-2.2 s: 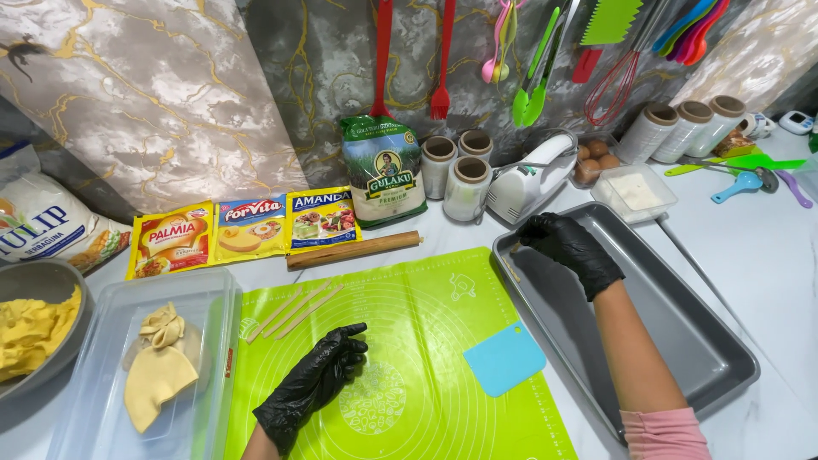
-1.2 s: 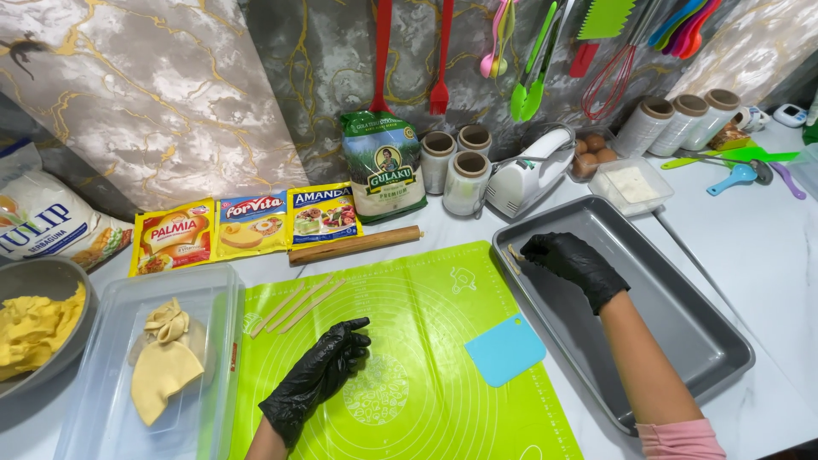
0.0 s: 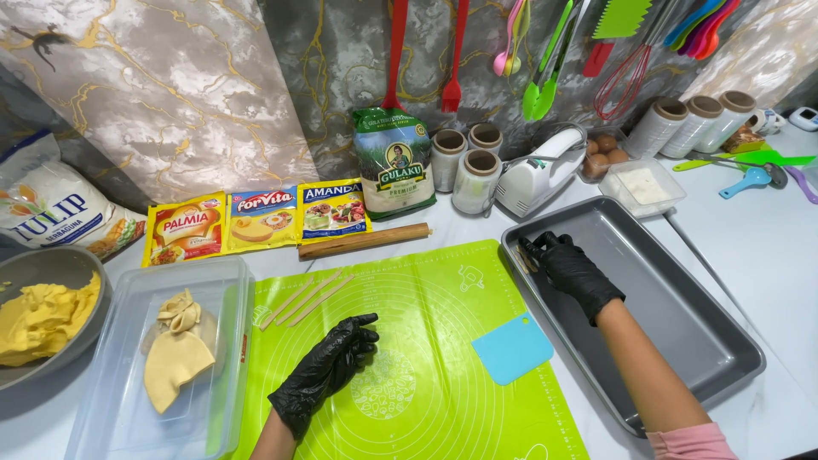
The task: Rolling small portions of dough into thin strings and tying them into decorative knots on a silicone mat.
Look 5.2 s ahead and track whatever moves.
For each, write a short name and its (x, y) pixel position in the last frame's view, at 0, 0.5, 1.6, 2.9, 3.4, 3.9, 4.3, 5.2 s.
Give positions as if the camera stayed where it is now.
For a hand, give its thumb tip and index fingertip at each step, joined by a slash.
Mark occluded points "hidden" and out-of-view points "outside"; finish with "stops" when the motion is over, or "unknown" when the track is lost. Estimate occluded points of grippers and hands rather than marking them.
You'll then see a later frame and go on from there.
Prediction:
thin dough strip: (321, 300) (321, 300) (306, 308) (281, 302) (315, 305) (314, 302) (262, 356) (377, 350)
left hand: (356, 325)/(374, 317) (354, 326)/(373, 318) (261, 458)/(294, 454) outside unknown
right hand: (551, 265)/(518, 241) (560, 280)/(529, 254) (334, 292)/(324, 254) (289, 304)/(264, 273) (301, 268)/(283, 228) (320, 290)/(296, 252) (305, 354)/(273, 328) (410, 343)/(402, 317)

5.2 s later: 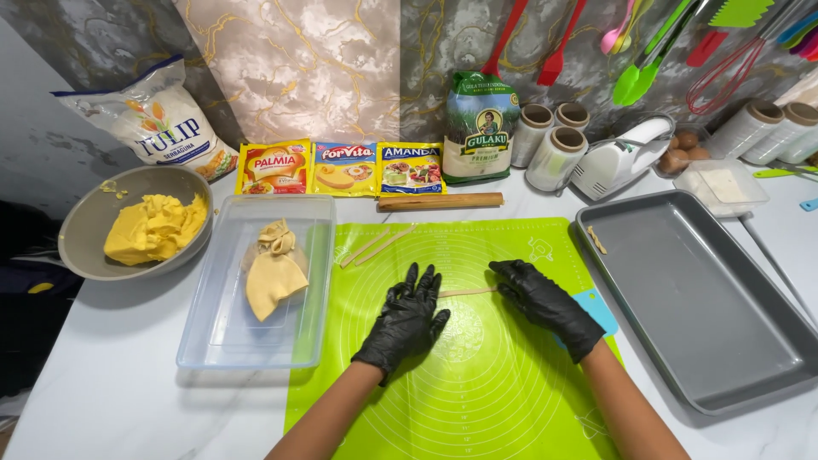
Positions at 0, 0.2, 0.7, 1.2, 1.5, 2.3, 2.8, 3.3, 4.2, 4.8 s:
left hand: (448, 318)/(440, 280) (471, 328)/(462, 287) (452, 302)/(445, 265) (471, 333)/(463, 283) (465, 329)/(456, 287) (457, 311)/(446, 271) (438, 322)/(432, 284) (425, 336)/(417, 296) (423, 348)/(416, 305) (435, 364)/(428, 317)
right hand: (495, 290)/(485, 268) (469, 330)/(463, 293) (464, 306)/(463, 267) (458, 334)/(454, 294) (459, 335)/(458, 291) (459, 325)/(461, 279) (485, 334)/(485, 289) (506, 328)/(505, 286) (497, 323)/(498, 283) (474, 278)/(472, 246)

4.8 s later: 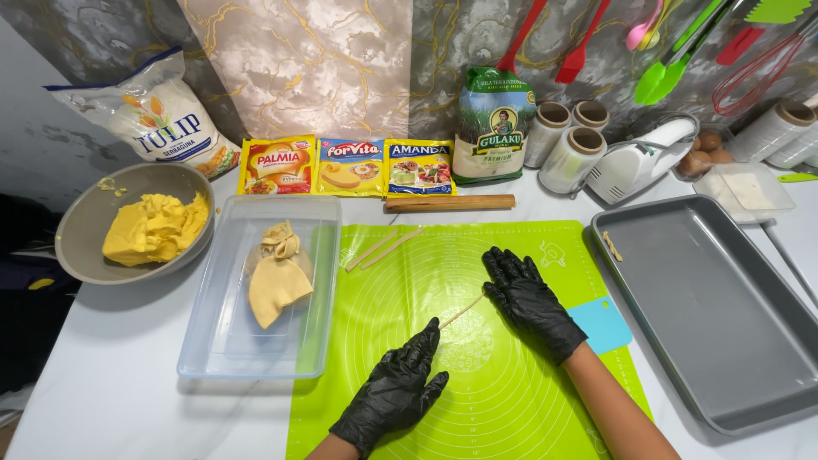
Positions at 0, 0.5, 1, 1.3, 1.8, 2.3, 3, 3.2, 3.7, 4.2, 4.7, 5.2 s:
thin dough strip: (461, 312) (462, 313) (464, 315) (468, 306) (467, 308) (475, 314) (483, 291) (487, 284) (461, 298) (461, 301) (479, 286) (482, 286)
left hand: (445, 380)/(438, 331) (433, 374)/(436, 334) (456, 401)/(460, 360) (461, 385)/(465, 341) (448, 385)/(453, 346) (480, 382)/(503, 360) (482, 353)/(491, 347) (470, 318)/(471, 310) (475, 285)/(474, 265) (471, 281)/(465, 254) (476, 295)/(457, 230) (484, 298)/(483, 261)
right hand: (486, 289)/(484, 255) (490, 291)/(489, 288) (493, 301)/(481, 274) (484, 293)/(471, 263) (498, 294)/(483, 267) (483, 282)/(467, 260) (494, 267)/(478, 248) (501, 264)/(489, 239) (476, 290)/(461, 263) (469, 291)/(454, 253) (484, 281)/(478, 272) (499, 279)/(492, 274)

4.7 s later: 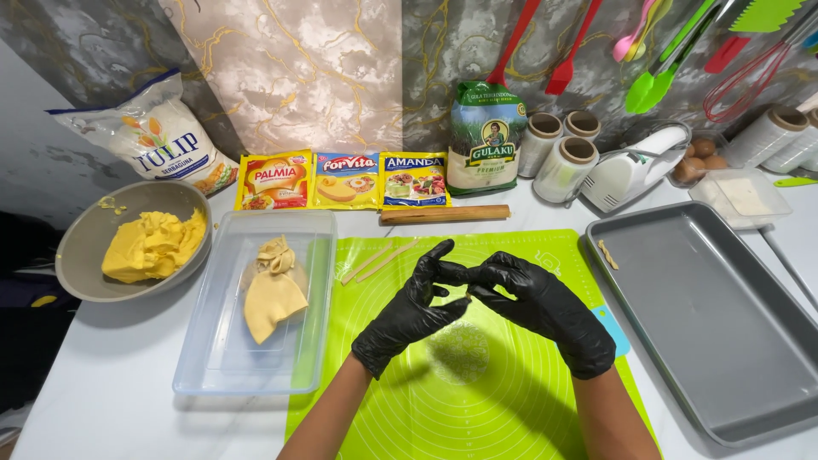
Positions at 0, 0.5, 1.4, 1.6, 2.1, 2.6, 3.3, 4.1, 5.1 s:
thin dough strip: (469, 296) (471, 296) (477, 294) (475, 295) (470, 299) (476, 297) (566, 284) (621, 233) (617, 243)
left hand: (466, 305)/(447, 240) (474, 308)/(473, 271) (463, 302)/(479, 279) (457, 291)/(479, 279) (456, 298)/(480, 284) (459, 301)/(482, 290) (451, 296)/(472, 295) stops
right hand: (472, 291)/(467, 282) (486, 289)/(480, 284) (496, 290)/(483, 277) (497, 290)/(485, 280) (498, 294)/(486, 290) (500, 291)/(488, 287) (583, 274)/(575, 260) (643, 222)/(635, 220) (630, 249)/(634, 249)

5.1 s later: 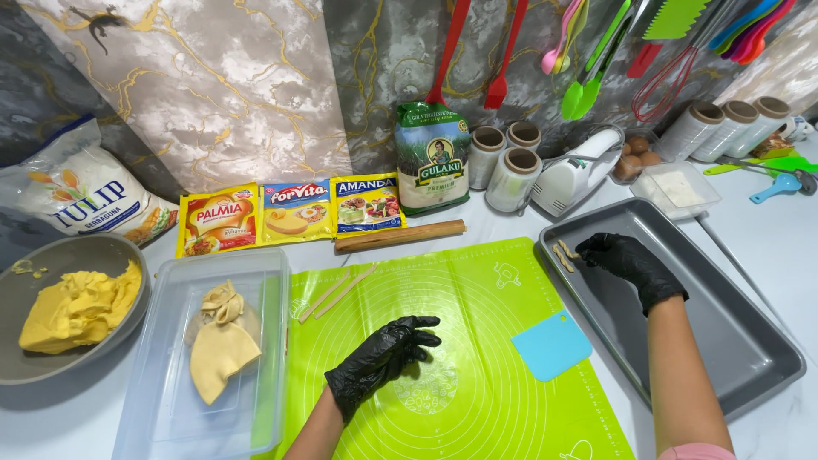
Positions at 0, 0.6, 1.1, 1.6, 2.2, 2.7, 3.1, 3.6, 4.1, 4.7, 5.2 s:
thin dough strip: (344, 291) (344, 291) (344, 291) (344, 291) (343, 290) (342, 289) (340, 291) (324, 291) (368, 307) (410, 327) (411, 330)
left hand: (414, 329)/(436, 322) (411, 331)/(436, 323) (413, 331)/(436, 323) (411, 329)/(435, 324) (413, 344)/(431, 348) (355, 389)/(368, 400) (346, 393)/(371, 399) (350, 392)/(373, 399) (346, 396)/(372, 402) (355, 396)/(382, 397) (407, 365)/(402, 325)
right hand: (581, 254)/(585, 254) (580, 270)/(582, 264) (584, 267)/(572, 254) (588, 267)/(574, 253) (495, 278)/(482, 259) (378, 270)/(364, 246) (363, 272)/(351, 224) (324, 264)/(311, 216) (347, 285)/(329, 234) (448, 324)/(431, 292) (405, 363)/(403, 324)

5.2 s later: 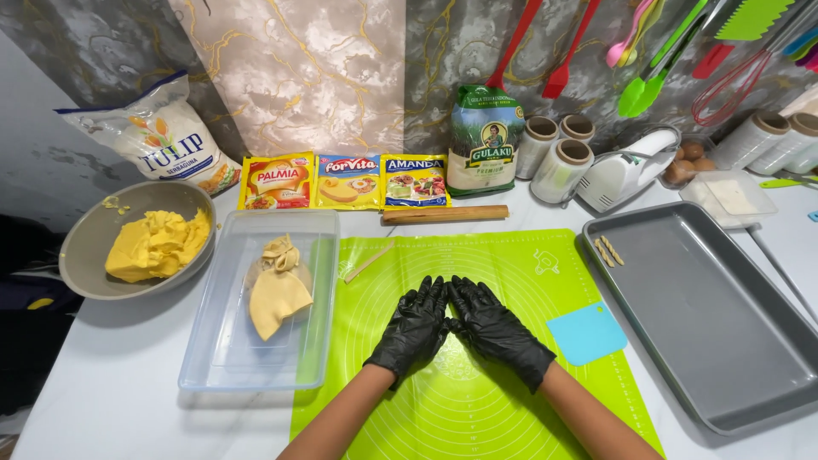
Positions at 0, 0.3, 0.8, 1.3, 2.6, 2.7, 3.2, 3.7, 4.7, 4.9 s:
thin dough strip: (450, 302) (452, 303) (455, 304) hidden (469, 318) (463, 318) (460, 316) (458, 336) (457, 334) (461, 327)
left hand: (450, 330)/(448, 293) (447, 334)/(448, 294) (442, 342)/(441, 302) (463, 350)/(457, 309) (464, 350)/(459, 308) (462, 350)/(458, 309) (431, 352)/(424, 310) (433, 370)/(427, 326) (451, 414)/(455, 372) (448, 405)/(450, 359)
right hand: (447, 329)/(448, 293) (447, 335)/(446, 295) (473, 346)/(464, 304) (459, 352)/(460, 305) (470, 352)/(474, 301) (466, 360)/(467, 311) (492, 348)/(492, 300) (486, 394)/(483, 343) (478, 312)/(473, 275) (475, 303)/(468, 267)

